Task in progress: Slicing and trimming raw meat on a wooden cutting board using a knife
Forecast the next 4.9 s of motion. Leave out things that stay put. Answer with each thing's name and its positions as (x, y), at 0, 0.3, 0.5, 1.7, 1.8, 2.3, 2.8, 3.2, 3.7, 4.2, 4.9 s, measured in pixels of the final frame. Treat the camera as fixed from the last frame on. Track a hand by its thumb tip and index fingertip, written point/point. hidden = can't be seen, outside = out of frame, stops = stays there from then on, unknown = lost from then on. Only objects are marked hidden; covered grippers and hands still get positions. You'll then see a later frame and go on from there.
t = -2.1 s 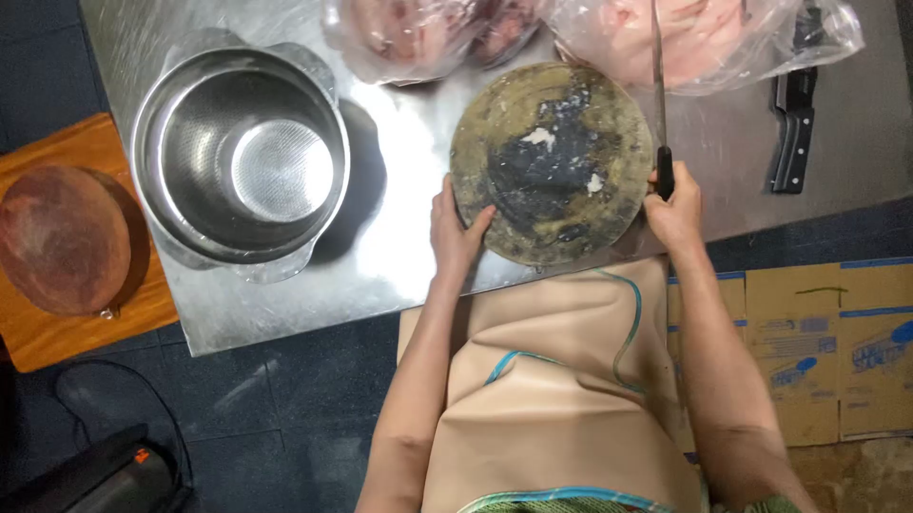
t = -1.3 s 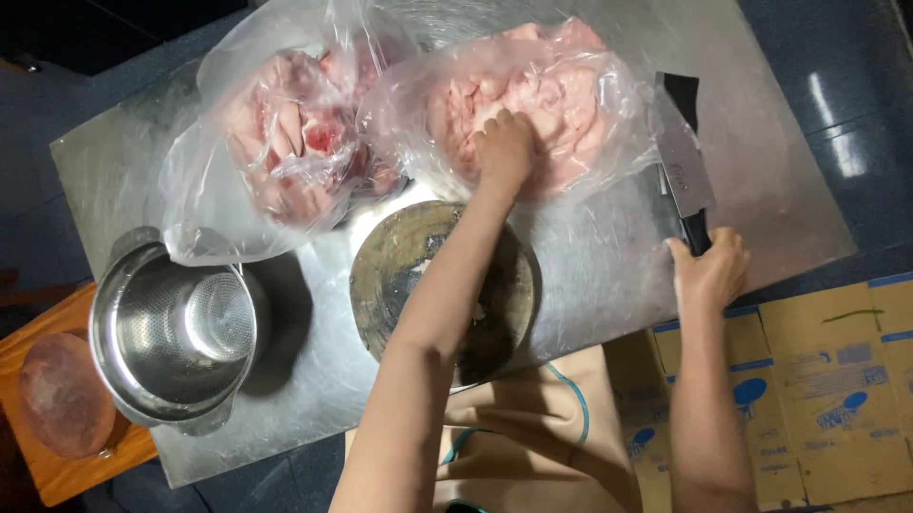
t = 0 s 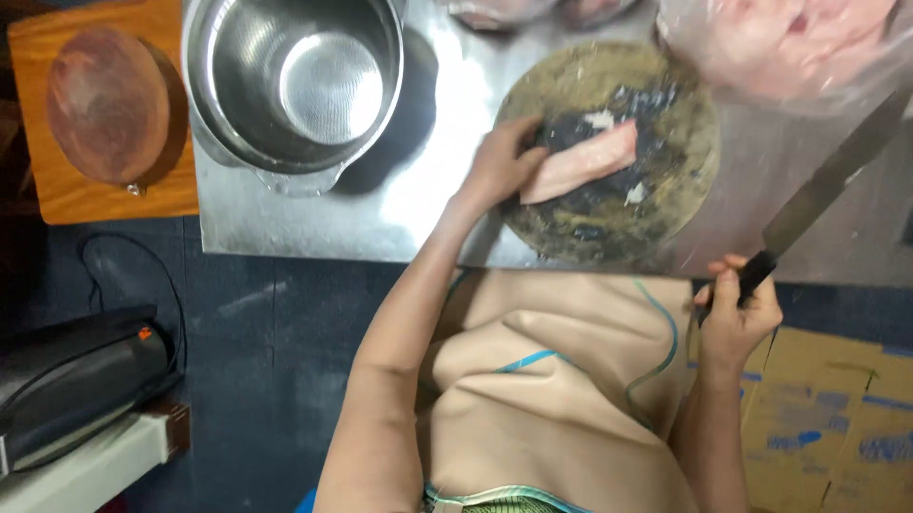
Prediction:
black-handled kitchen knife: (813, 200) (707, 192) (684, 202) (618, 210) (607, 234) (536, 185) (608, 235) (558, 272) (568, 268) (547, 245) (576, 251)
strip of pork skin with fat: (579, 162) (597, 172) (601, 176) (598, 162) (585, 166) (554, 183) (545, 192) (543, 199) stops
left hand: (542, 152)/(541, 116) (557, 208)/(556, 194) (563, 231)/(565, 186) (571, 184)/(566, 172) (552, 195)/(547, 182) (521, 228)/(523, 210) (530, 210)/(498, 205) (513, 241)/(520, 235) (523, 238)/(518, 236) (518, 244)/(526, 229) (509, 238)/(517, 227)
right hand: (733, 269)/(727, 263) (671, 271)/(682, 250) (661, 277)/(673, 250) (639, 305)/(641, 261) (630, 325)/(629, 282) (580, 255)/(566, 212) (650, 333)/(647, 294) (607, 348)/(594, 315) (614, 340)/(603, 302) (600, 307)/(584, 273) (614, 307)/(606, 270)

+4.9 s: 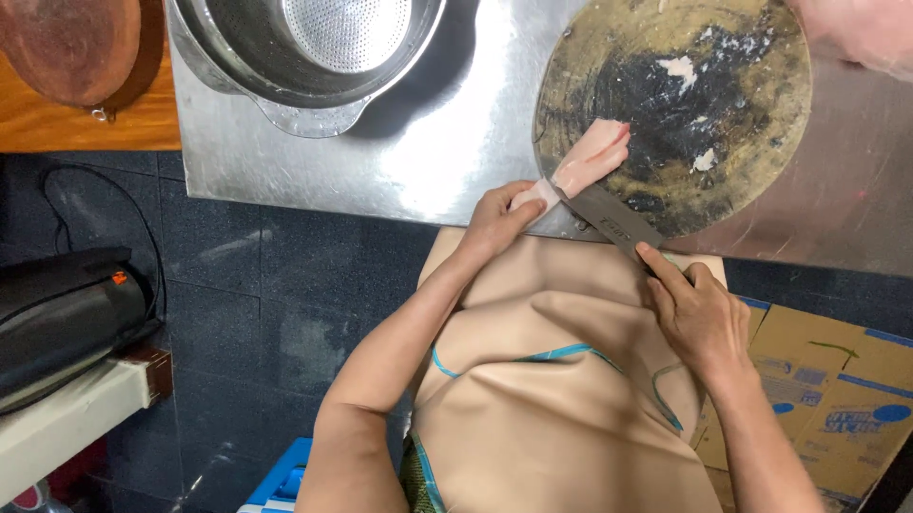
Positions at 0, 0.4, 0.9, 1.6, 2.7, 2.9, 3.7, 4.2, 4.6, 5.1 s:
black-handled kitchen knife: (613, 222) (604, 206) (639, 155) (626, 213) (631, 165) (714, 138) (723, 179) (715, 241) (603, 243) (581, 199)
strip of pork skin with fat: (578, 167) (575, 174) (611, 137) (592, 178) (501, 220) (561, 167) (600, 156) (662, 104) (593, 156) (592, 151)
chunk of pork fat: hidden hidden hidden hidden (617, 126) (680, 96) (694, 100) stops
left hand: (538, 203)/(546, 191) (533, 207)/(541, 194) (512, 241)/(515, 250) (557, 185)/(547, 199) (506, 188)/(510, 205) (544, 128)/(542, 99) (569, 168)/(560, 144) (633, 129)/(647, 130) (549, 201)/(559, 205) (558, 206)/(560, 211)
right hand: (650, 287)/(645, 246) (641, 266)/(635, 226) (667, 221)/(666, 179) (659, 271)/(657, 231) (665, 206)/(645, 180) (736, 197)/(714, 186) (732, 253)/(732, 215) (719, 273)/(725, 230) (639, 303)/(632, 269) (627, 257)/(618, 225)

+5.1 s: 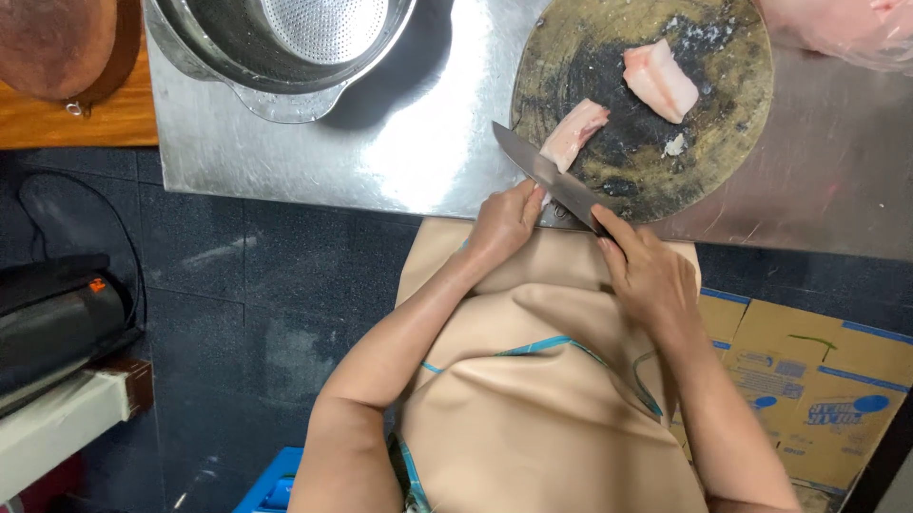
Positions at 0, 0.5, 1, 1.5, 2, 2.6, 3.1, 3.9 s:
black-handled kitchen knife: (559, 185) (559, 182) (573, 176) (568, 159) (664, 149) (801, 158) (805, 163) (836, 218)
strip of pork skin with fat: (569, 140) (560, 148) (560, 162) (554, 181) (482, 104) (620, 47) stops
chunk of pork fat: (660, 80) (660, 80) (660, 80) (660, 80) (660, 80) (662, 120) outside (275, 26)
small chunk of pork fat: hidden hidden hidden (546, 146) (644, 130) (667, 152) outside outside
left hand: (538, 194)/(540, 200) (543, 211)/(538, 217) (542, 237)/(543, 231) (549, 245)/(538, 248) (507, 131)/(484, 135) (686, 109)/(686, 109) (345, 6)/outside outside
right hand: (605, 240)/(596, 211) (607, 228)/(600, 194) (612, 222)/(611, 184) (605, 204)/(604, 168) (703, 194)/(673, 180) (786, 231)/(762, 237) (777, 231)/(758, 241) (801, 269)/(772, 266)

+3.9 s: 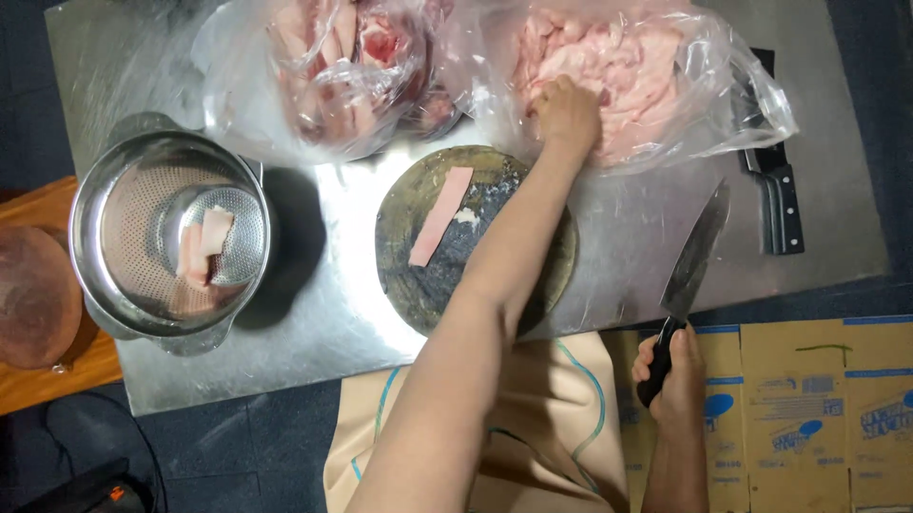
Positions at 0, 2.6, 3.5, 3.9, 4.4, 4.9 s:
black-handled kitchen knife: (688, 278) (536, 261) (560, 251) (641, 251) (571, 285) (603, 284)
strip of pork skin with fat: (441, 217) (441, 217) (441, 217) (441, 217) (441, 217) (462, 169)
long ragged piece of pork fat: (573, 93) (103, 215) (115, 232) (445, 189) (454, 244) (456, 258)
left hand: (606, 94)/(577, 109) outside (51, 214)/(70, 217) (313, 187)/(322, 178) (437, 265)/(421, 263) (472, 191)/(455, 175)
right hand: (678, 331)/(659, 331) (569, 319)/(571, 290) (589, 308)/(595, 276) (645, 319)/(649, 290) (600, 348)/(589, 323) (624, 346)/(614, 320)

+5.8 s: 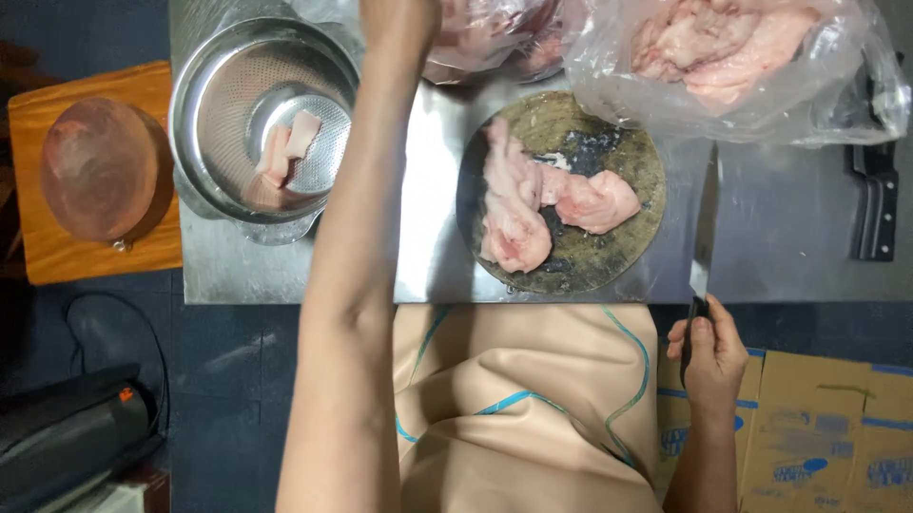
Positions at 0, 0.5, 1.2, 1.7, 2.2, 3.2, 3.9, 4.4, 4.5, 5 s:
black-handled kitchen knife: (703, 254) (756, 232) (858, 191) (610, 245) (607, 242) (633, 277) (603, 234) (565, 245) (565, 243) (546, 185)
long ragged piece of pork fat: (542, 195) (532, 196) (526, 182) (552, 179) (544, 178) (529, 180) (549, 193) (495, 180) stops
left hand: (437, 22)/(436, 8) (565, 218)/(577, 187) (616, 168)/(625, 112) (547, 199)/(549, 193) (564, 178)/(566, 182) (609, 139)/(618, 161) (498, 244)/(490, 208) (540, 206)/(538, 209) stops

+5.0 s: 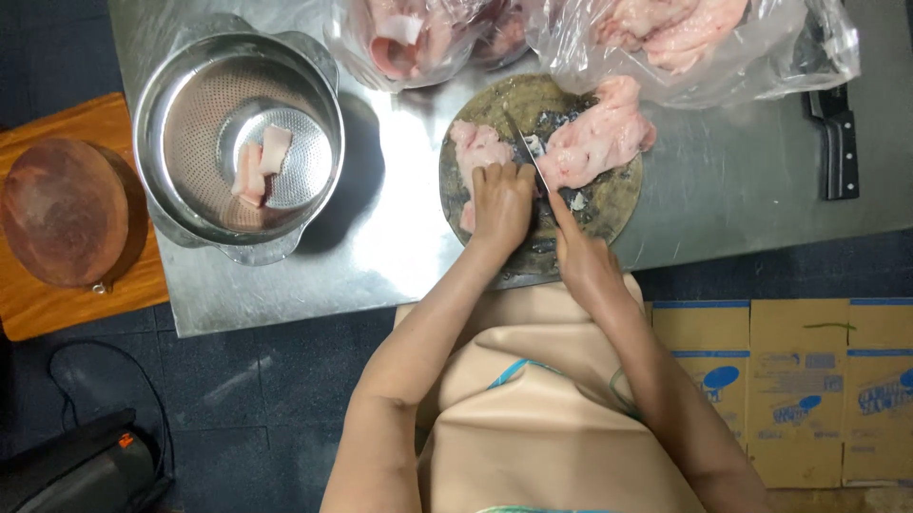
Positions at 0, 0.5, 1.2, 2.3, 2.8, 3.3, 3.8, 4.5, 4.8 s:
black-handled kitchen knife: (534, 164) (700, 278) (672, 233) (680, 241) (613, 230) (555, 221) (482, 143) (644, 267) (674, 227)
long ragged piece of pork fat: (482, 160) (483, 181) (483, 181) (551, 153) (550, 148) (545, 149) (549, 148) (553, 143) (574, 143)
thick lump of pork fat: (599, 137) (608, 129) hidden (254, 140) stops
left hand: (523, 181)/(525, 183) (639, 132)/(601, 107) unknown
right hand: (560, 233)/(552, 195) (716, 339)/(726, 296) (692, 305)/(696, 255) (699, 321)/(706, 277) unknown

